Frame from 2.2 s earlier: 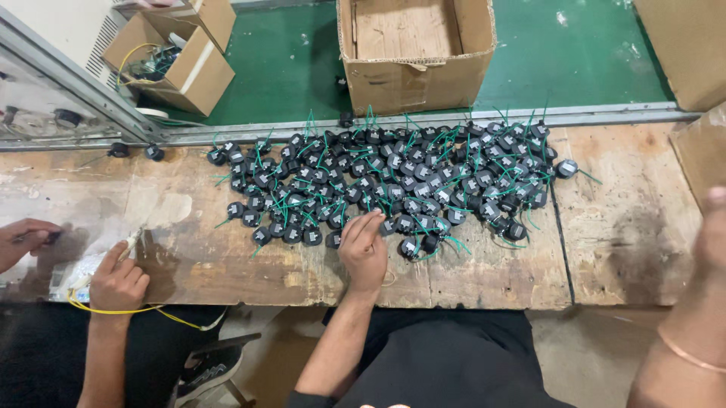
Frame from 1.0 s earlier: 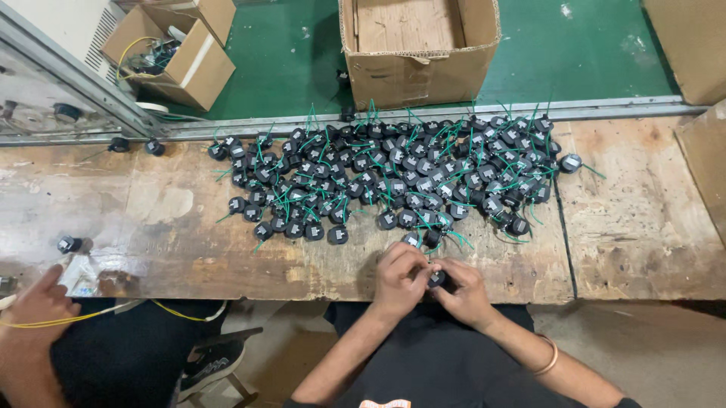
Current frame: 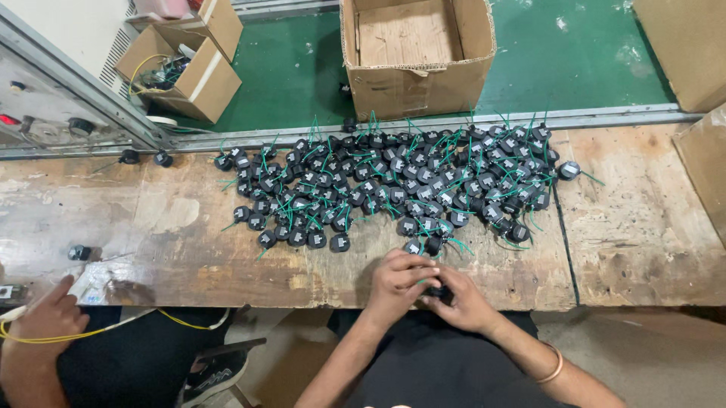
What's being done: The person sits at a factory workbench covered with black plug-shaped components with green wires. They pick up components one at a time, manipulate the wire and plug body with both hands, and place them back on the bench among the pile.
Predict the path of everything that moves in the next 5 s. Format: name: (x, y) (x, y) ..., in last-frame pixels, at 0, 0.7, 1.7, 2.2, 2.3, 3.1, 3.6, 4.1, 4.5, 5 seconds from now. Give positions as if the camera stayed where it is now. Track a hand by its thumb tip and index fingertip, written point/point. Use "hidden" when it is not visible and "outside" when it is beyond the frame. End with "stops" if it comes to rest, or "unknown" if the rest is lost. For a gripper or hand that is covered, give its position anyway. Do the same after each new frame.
black plug with green wire: (397, 249) (410, 276) hidden hidden hidden hidden hidden hidden hidden hidden
black plug with green wire: (406, 227) (406, 227) (386, 241) (441, 283) (441, 286) (460, 281) (460, 298) (456, 296) (464, 286) (462, 291)
black plug with green wire: (413, 247) (413, 247) (413, 247) (413, 247) (413, 247) (413, 247) (426, 267) (439, 287) (442, 278) (439, 290)
left hand: (428, 281)/(429, 270) (438, 281)/(421, 276) (375, 236)/(374, 229) (434, 266)/(435, 260) (432, 270)/(435, 265) (406, 250)/(399, 242) (394, 255)/(395, 238) (432, 275)/(437, 270) (428, 278)/(431, 265) (400, 257)/(385, 247)
right hand: (429, 298)/(429, 271) (432, 294)/(429, 276) (433, 287)/(429, 282) (429, 299)/(432, 261) (429, 301)/(429, 267) (456, 297)/(452, 272) (437, 311)/(447, 297) (431, 305)/(434, 270) (433, 295)/(437, 266) (438, 305)/(433, 280)

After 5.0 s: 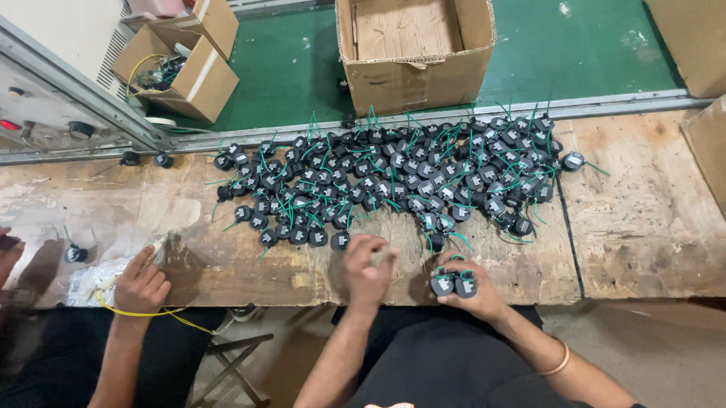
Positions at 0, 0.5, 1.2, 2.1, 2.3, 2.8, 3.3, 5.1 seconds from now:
black plug with green wire: (465, 286) (478, 273) (480, 272) (479, 273) (483, 271) (476, 276) (477, 278) hidden
black plug with green wire: (442, 284) (460, 264) (464, 259) (461, 263) (467, 259) (464, 259) (469, 262) hidden
black plug with green wire: (340, 240) (340, 240) (340, 240) (351, 250) (353, 251) (434, 269) (447, 280) hidden
black plug with green wire: (341, 220) (367, 231) (449, 279) (443, 284) (449, 277) hidden hidden hidden
left hand: (402, 253)/(387, 242) (369, 236)/(368, 231) (441, 262)/(444, 257) (367, 249)/(357, 240) (368, 249)/(360, 239) (450, 276)/(444, 247) (437, 273)/(439, 265) (283, 240)/(251, 227)
right hand: (441, 300)/(436, 274) (463, 279)/(450, 255) (459, 275)/(451, 247) (455, 281)/(448, 257) (460, 274)/(452, 250) (451, 287)/(451, 248) (450, 287)/(457, 253) outside

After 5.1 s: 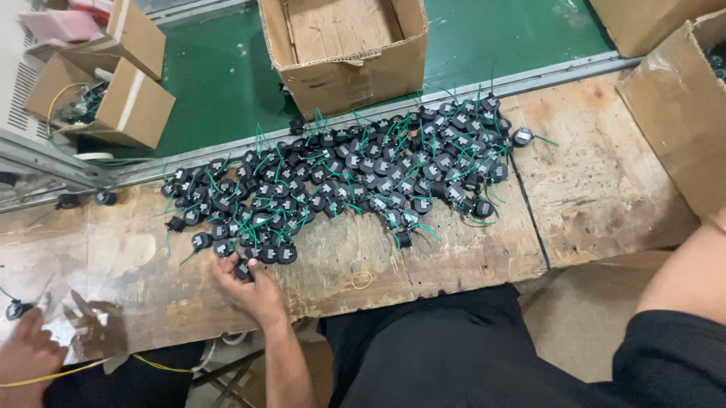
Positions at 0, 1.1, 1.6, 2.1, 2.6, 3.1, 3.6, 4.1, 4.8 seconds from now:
black plug with green wire: (243, 270) (403, 276) (411, 283) (409, 286) (411, 282) (413, 275) (419, 277) (423, 280) hidden
black plug with green wire: (287, 254) (287, 254) (287, 254) (286, 255) (307, 260) (314, 264) (406, 276) (410, 280) (418, 273)
black plug with green wire: (269, 254) (269, 254) (269, 254) (269, 254) (269, 254) (269, 254) (269, 254) (269, 254) (314, 256)
left hand: (253, 258)/(216, 251) (400, 274)/(400, 269) (386, 277)/(373, 277) (296, 250)/(281, 248) (315, 256)/(303, 242) (320, 257)/(315, 251) (396, 277)/(393, 271) (367, 272)/(357, 274) (320, 239)/(311, 226)
right hand: (678, 125)/(708, 106) (408, 287)/(398, 262) (407, 294)/(401, 273) (402, 289)/(387, 276) (404, 295)/(389, 282) (404, 293)/(388, 260) (402, 290)/(393, 265) (404, 293)/(400, 276) (403, 278)/(394, 275)

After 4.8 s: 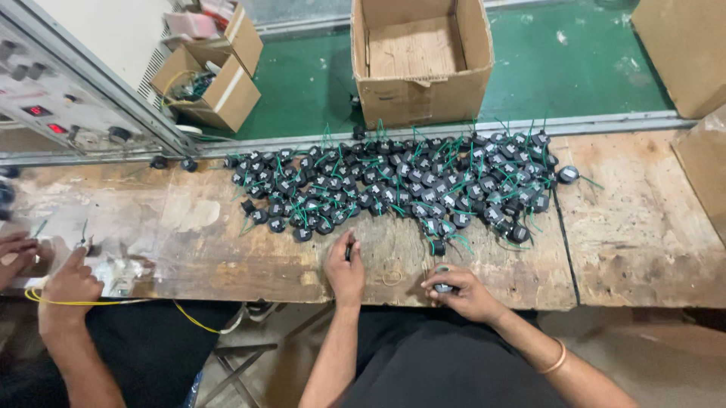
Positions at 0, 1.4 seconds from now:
black plug with green wire: (349, 250) (442, 292)
left hand: (357, 238)/(351, 224) (449, 286)/(437, 284)

